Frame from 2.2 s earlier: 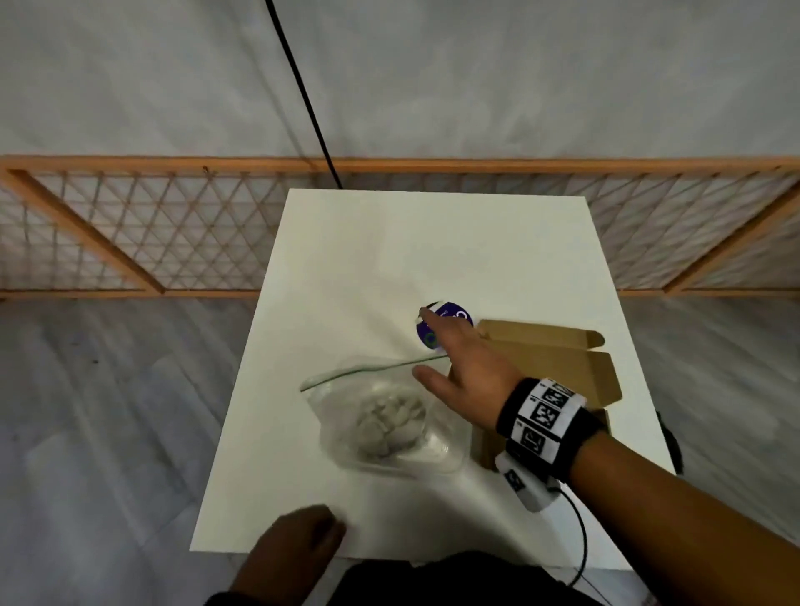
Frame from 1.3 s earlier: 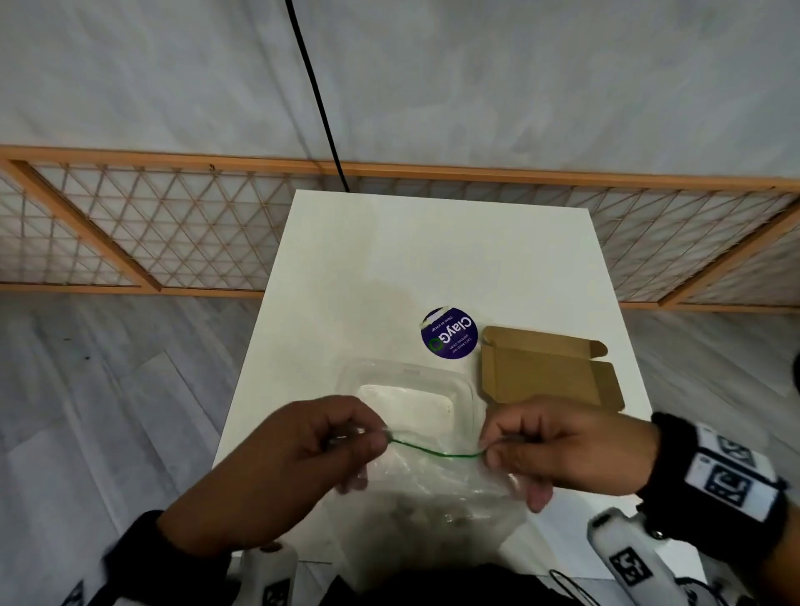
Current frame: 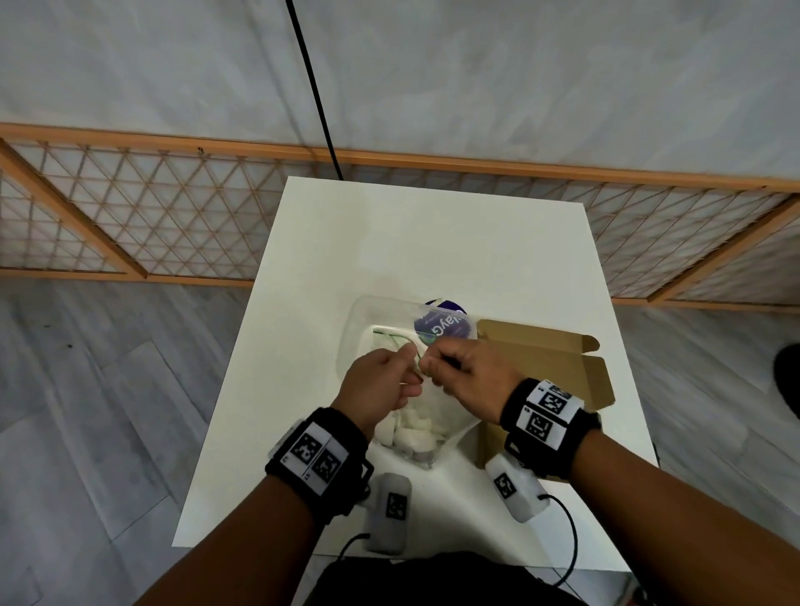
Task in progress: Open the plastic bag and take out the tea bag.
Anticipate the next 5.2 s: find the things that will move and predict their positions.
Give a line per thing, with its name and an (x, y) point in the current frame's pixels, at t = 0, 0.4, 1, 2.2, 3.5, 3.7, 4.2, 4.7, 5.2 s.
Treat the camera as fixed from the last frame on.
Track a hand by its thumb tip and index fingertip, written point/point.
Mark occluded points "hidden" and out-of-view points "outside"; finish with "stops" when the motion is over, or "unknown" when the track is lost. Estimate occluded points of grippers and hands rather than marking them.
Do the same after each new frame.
clear zip plastic bag: (419, 419) (437, 395) (436, 396) (424, 393) (439, 382) (440, 373) (444, 366) (439, 384) (419, 418)
left hand: (410, 343)/(415, 369) (392, 397)/(388, 419) (395, 353)/(403, 357) (386, 345)/(385, 373) (418, 364)/(402, 373) (400, 366)/(404, 367) (412, 349)/(421, 352) (390, 352)/(414, 369) (405, 403)/(398, 414)
right hand: (423, 361)/(429, 374) (469, 327)/(476, 345) (467, 368)/(483, 381) (455, 362)/(437, 363) (471, 374)/(464, 380) (476, 378)/(468, 383) (470, 347)/(450, 358) (467, 339)/(446, 363) (438, 405)/(456, 406)

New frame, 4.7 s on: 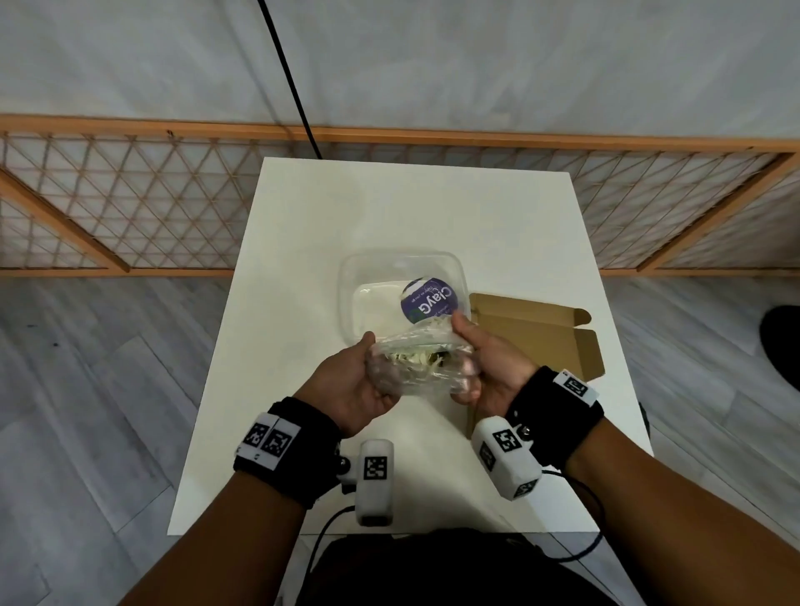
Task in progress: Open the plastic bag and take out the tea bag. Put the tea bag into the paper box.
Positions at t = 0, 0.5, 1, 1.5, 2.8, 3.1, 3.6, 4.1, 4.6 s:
clear zip plastic bag: (422, 360) (405, 395) (402, 404) (395, 396) (407, 389) stops
white tea bag: hidden hidden hidden (396, 389) (421, 352) (435, 331) (423, 315) (415, 317) (417, 318)
left hand: (374, 331)/(398, 347) (391, 382)/(386, 393) (382, 407)/(367, 394) (388, 422)/(388, 366) (398, 348)/(388, 349) (378, 331)/(381, 325) (418, 343)/(417, 340) (415, 321)/(408, 322) (413, 334)/(408, 303)
right hand: (450, 313)/(430, 339) (425, 381)/(443, 382) (446, 382)/(431, 389) (409, 393)/(397, 376) (431, 332)/(438, 337) (447, 310)/(450, 324) (447, 298)/(448, 289) (433, 302)/(426, 288) (449, 290)/(449, 287)

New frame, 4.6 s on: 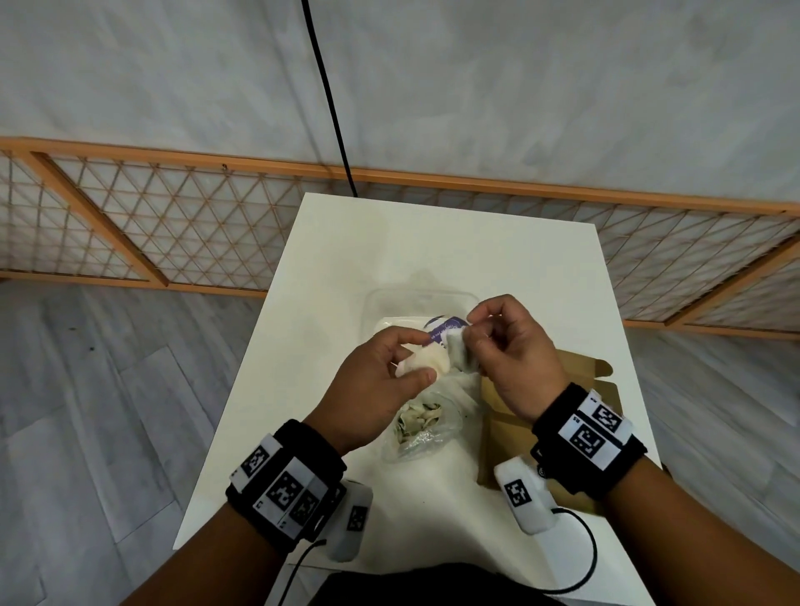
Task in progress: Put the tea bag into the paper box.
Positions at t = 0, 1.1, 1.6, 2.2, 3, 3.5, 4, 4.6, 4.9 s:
clear zip plastic bag: (421, 424) (421, 424) (421, 424) (421, 424) (429, 421) (441, 443) (442, 452) (436, 459) (430, 458)
brown cardboard box: (531, 422) (531, 422) (531, 422) (531, 422) (531, 422) (581, 409) (567, 421) (551, 423) (551, 423)
white tea bag: (438, 356) (434, 352) (441, 367) (519, 404) (492, 419) (494, 417) (492, 428) hidden hidden
left hand: (433, 371)/(430, 341) (420, 345)/(421, 345) (429, 357)/(429, 358) (429, 394)/(429, 393) (408, 434)/(409, 409) (402, 446)/(424, 430) (406, 449)/(423, 435) (402, 445)/(424, 434) (400, 440)/(403, 435)
right hand: (470, 331)/(471, 329) (443, 344)/(440, 347) (446, 360)/(436, 347) (525, 392)/(524, 388) (492, 418)/(491, 419) (495, 407)/(505, 411) (507, 416)/(507, 411) (444, 433)/(437, 432) (421, 450)/(423, 438)

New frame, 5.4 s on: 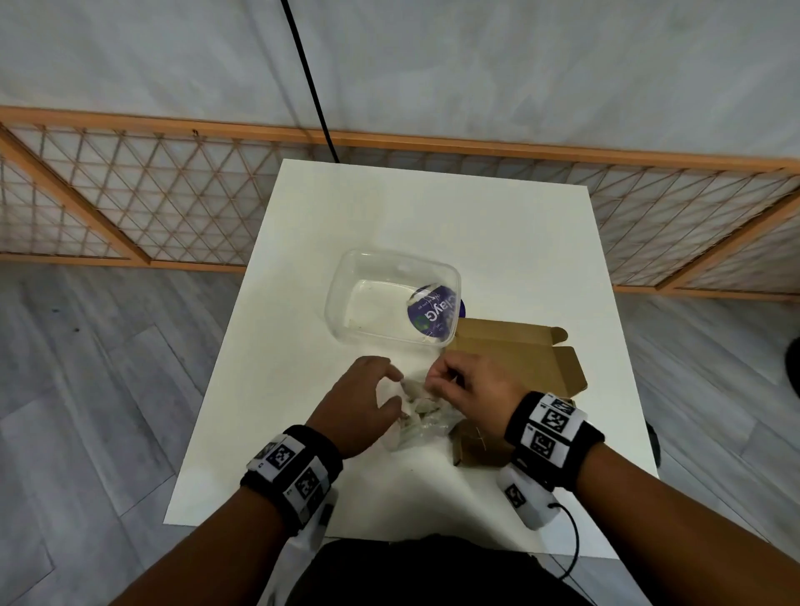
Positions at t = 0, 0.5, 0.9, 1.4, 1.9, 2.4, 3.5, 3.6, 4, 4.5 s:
white tea bag: (416, 392) (440, 372) (414, 364) (397, 362) (446, 349) (344, 278) (431, 350) (435, 345) (436, 337) (440, 359)
left hand: (398, 399)/(401, 378) (436, 378)/(436, 367) (427, 355)/(413, 364) (398, 347)/(403, 333) (444, 348)/(449, 345) (342, 265)/(344, 263) (443, 347)/(445, 337) (439, 341)/(438, 341) (423, 324)/(423, 333) (395, 309)/(407, 285)
right hand: (428, 383)/(430, 388) (450, 353)/(442, 356) (429, 389)/(418, 371) (461, 363)/(457, 363) (466, 308)/(456, 307) (454, 353)/(443, 347) (459, 336)/(451, 323) (460, 329)/(452, 318) (470, 314)/(452, 308) (441, 348)/(433, 344)

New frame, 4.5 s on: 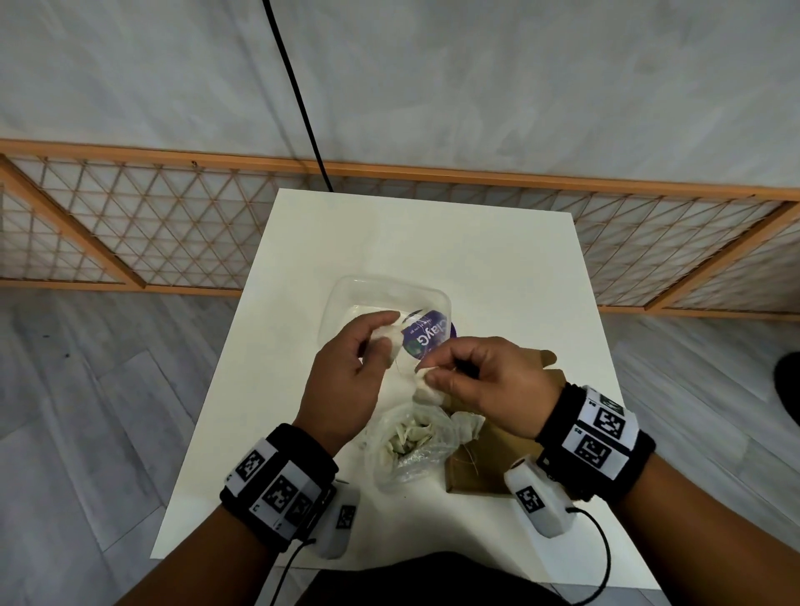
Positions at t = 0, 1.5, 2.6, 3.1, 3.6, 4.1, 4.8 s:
clear zip plastic bag: (414, 442) (421, 437) (399, 458) (400, 442) (411, 453) stops
white tea bag: (429, 386) (460, 428) (472, 409) hidden hidden hidden hidden
white tea bag: hidden hidden hidden hidden (415, 404) (421, 386) (403, 376)
left hand: (385, 338)/(396, 315) (376, 441)/(403, 432) (384, 449)/(398, 421) (373, 430)/(384, 408) (410, 406)/(417, 358) (407, 376)/(413, 363) (409, 382)/(400, 346)
right hand: (429, 376)/(421, 371) (458, 434)/(465, 438) (399, 441)/(395, 431) (407, 416)/(410, 418) (430, 410)/(434, 413) (439, 385)/(437, 347) (416, 391)/(420, 388)

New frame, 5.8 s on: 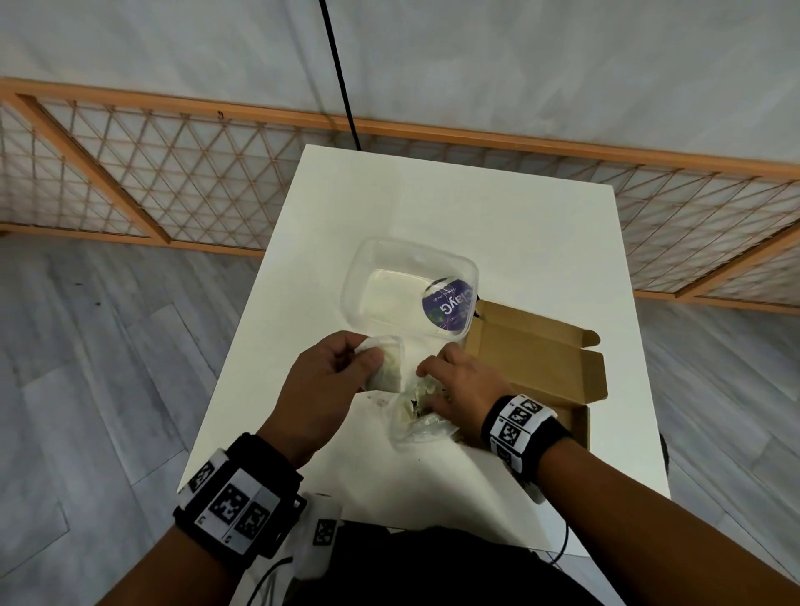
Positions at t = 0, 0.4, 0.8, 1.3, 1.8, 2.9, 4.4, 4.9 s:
white tea bag: (382, 364) (388, 368) (439, 391) (458, 373) (440, 357) (475, 363) (452, 341) (490, 370)
left hand: (375, 351)/(381, 352) (379, 358)/(388, 357) (444, 393)/(441, 388) (455, 369)/(446, 365) (435, 361)/(438, 313) (463, 356)/(466, 352) (444, 328)/(441, 317) (453, 351)/(444, 329)
right hand: (427, 395)/(422, 371) (449, 370)/(445, 368) (466, 356)/(460, 350) (478, 338)/(469, 325) (489, 311)/(477, 305) (492, 231)/(444, 235) (445, 340)/(440, 315) (490, 369)/(492, 367)

